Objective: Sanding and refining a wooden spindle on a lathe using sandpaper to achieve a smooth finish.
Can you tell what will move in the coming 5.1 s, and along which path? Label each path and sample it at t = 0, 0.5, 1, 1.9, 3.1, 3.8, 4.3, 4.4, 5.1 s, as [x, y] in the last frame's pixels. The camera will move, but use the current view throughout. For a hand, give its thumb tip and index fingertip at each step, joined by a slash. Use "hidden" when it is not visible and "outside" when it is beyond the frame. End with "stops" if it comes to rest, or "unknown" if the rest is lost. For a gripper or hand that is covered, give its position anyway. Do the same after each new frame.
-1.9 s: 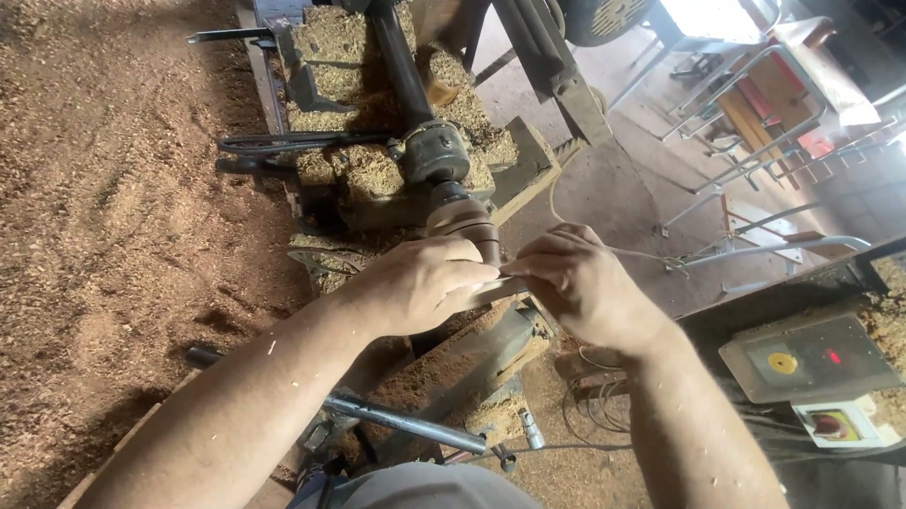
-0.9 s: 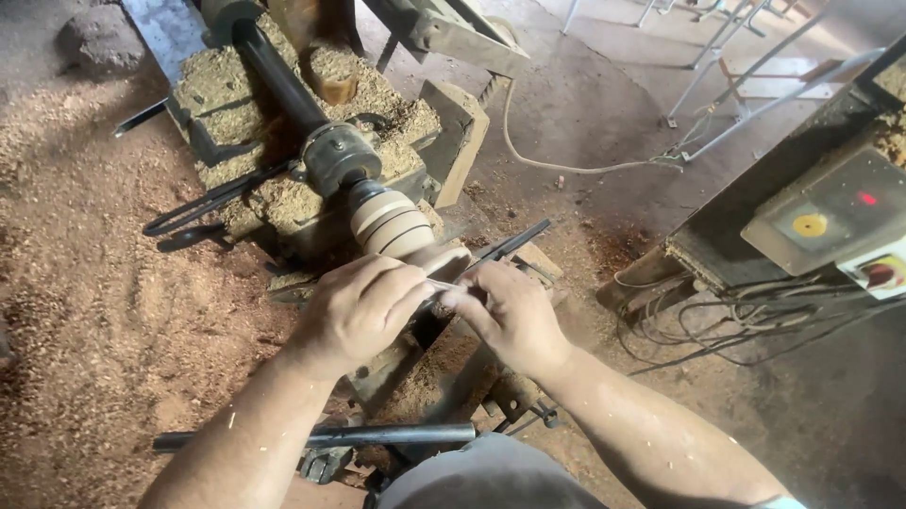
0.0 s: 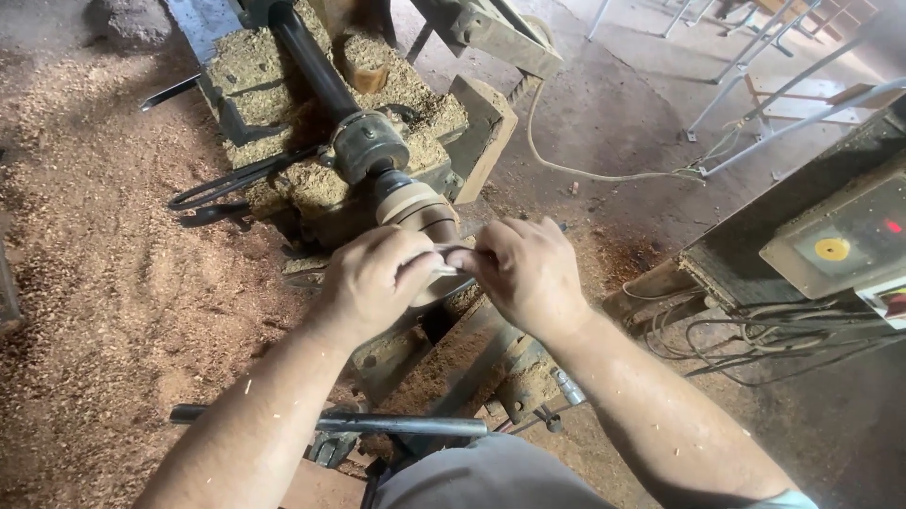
small folded piece of sandpaper: [447, 259] [430, 253] [434, 271] [418, 334] [431, 336] [434, 307] [440, 301] stops
left hand: [436, 260]/[434, 259] [426, 250]/[418, 241] [432, 272]/[423, 261] [418, 340]/[395, 368] [424, 347]/[412, 383] [447, 339]/[427, 349] [441, 333]/[432, 351] [444, 333]/[434, 349] [446, 333]/[440, 349]
right hand: [456, 260]/[481, 260] [446, 243]/[475, 245] [454, 277]/[476, 278] [439, 358]/[429, 333] [437, 372]/[431, 333] [437, 361]/[432, 313] [449, 362]/[436, 305] [450, 363]/[438, 305] [443, 342]/[431, 307]

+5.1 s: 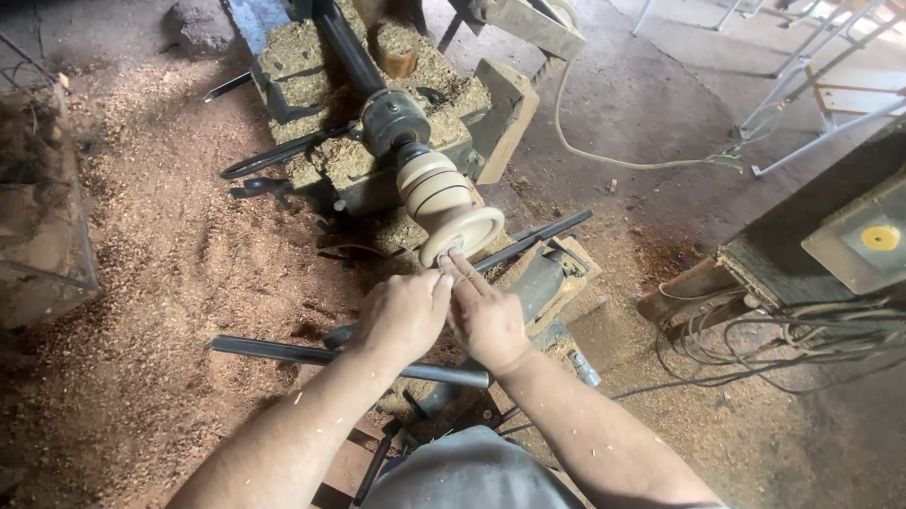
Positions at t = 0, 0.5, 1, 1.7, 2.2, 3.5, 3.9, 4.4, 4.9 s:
small folded piece of sandpaper: [450, 253] [451, 250] [446, 261] [445, 273] [458, 284] [418, 235] [421, 220] [430, 213] [422, 201]
left hand: [450, 282]/[446, 301] [444, 280]/[444, 289] [459, 299]/[457, 309] [456, 305]/[447, 320] [437, 289]/[438, 288] [404, 252]/[414, 231] [405, 230]/[420, 210] [407, 228]/[429, 209] [421, 226]/[426, 214]
right hand: [451, 299]/[441, 265] [452, 288]/[440, 257] [445, 273]/[443, 246] [443, 292]/[438, 263] [474, 285]/[459, 294] [401, 311]/[410, 344] [365, 399]/[375, 380] [367, 389]/[370, 370] [365, 391]/[364, 371]

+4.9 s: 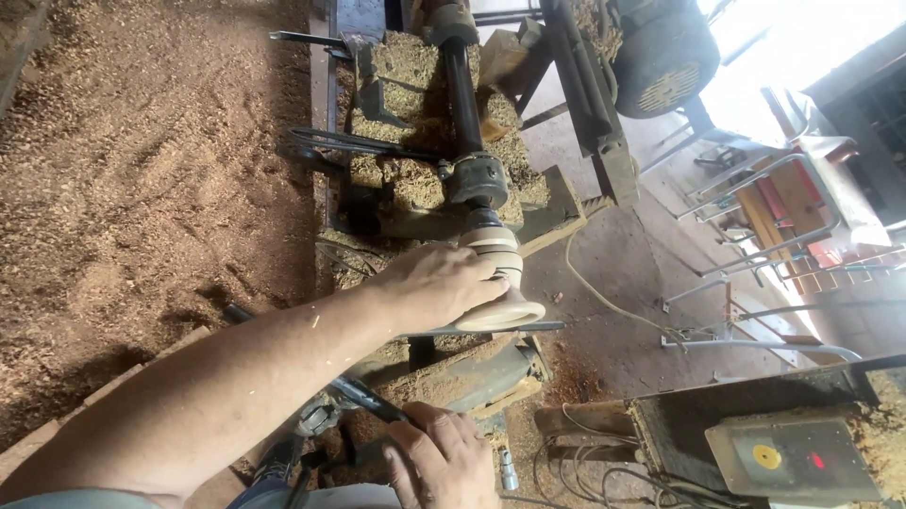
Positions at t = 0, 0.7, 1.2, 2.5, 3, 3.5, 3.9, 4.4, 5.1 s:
small folded piece of sandpaper: [501, 279] [492, 239] [504, 284] [526, 308] [540, 300] [521, 282] [508, 244] [520, 270] [509, 248]
left hand: [492, 302]/[496, 290] [491, 247]/[467, 275] [477, 286]/[505, 286] [499, 306]/[515, 311] [508, 301]/[533, 300] [507, 285]/[525, 272] [494, 243]/[500, 243] [502, 276]/[511, 276] [474, 254]/[497, 248]
right hand: [387, 446]/[393, 423] [389, 443]/[394, 423] [406, 440]/[407, 419] [525, 316]/[529, 309] [536, 333]/[539, 328] [521, 281]/[531, 278] [511, 245]/[521, 243] [527, 269]/[524, 266] [529, 260]/[518, 249]

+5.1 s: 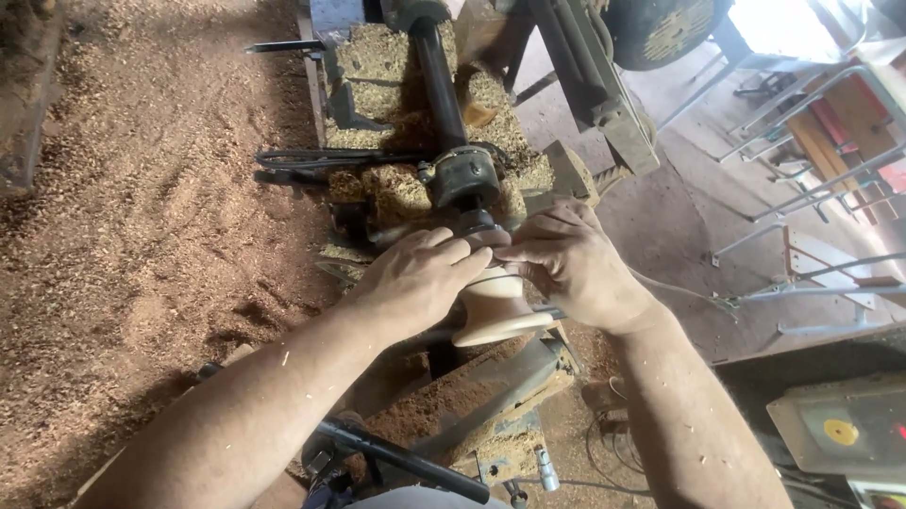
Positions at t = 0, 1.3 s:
small folded piece of sandpaper: [495, 257] [459, 231]
left hand: [459, 268]/[484, 257] [440, 228]/[449, 217]
right hand: [517, 270]/[503, 260] [478, 233]/[486, 232]

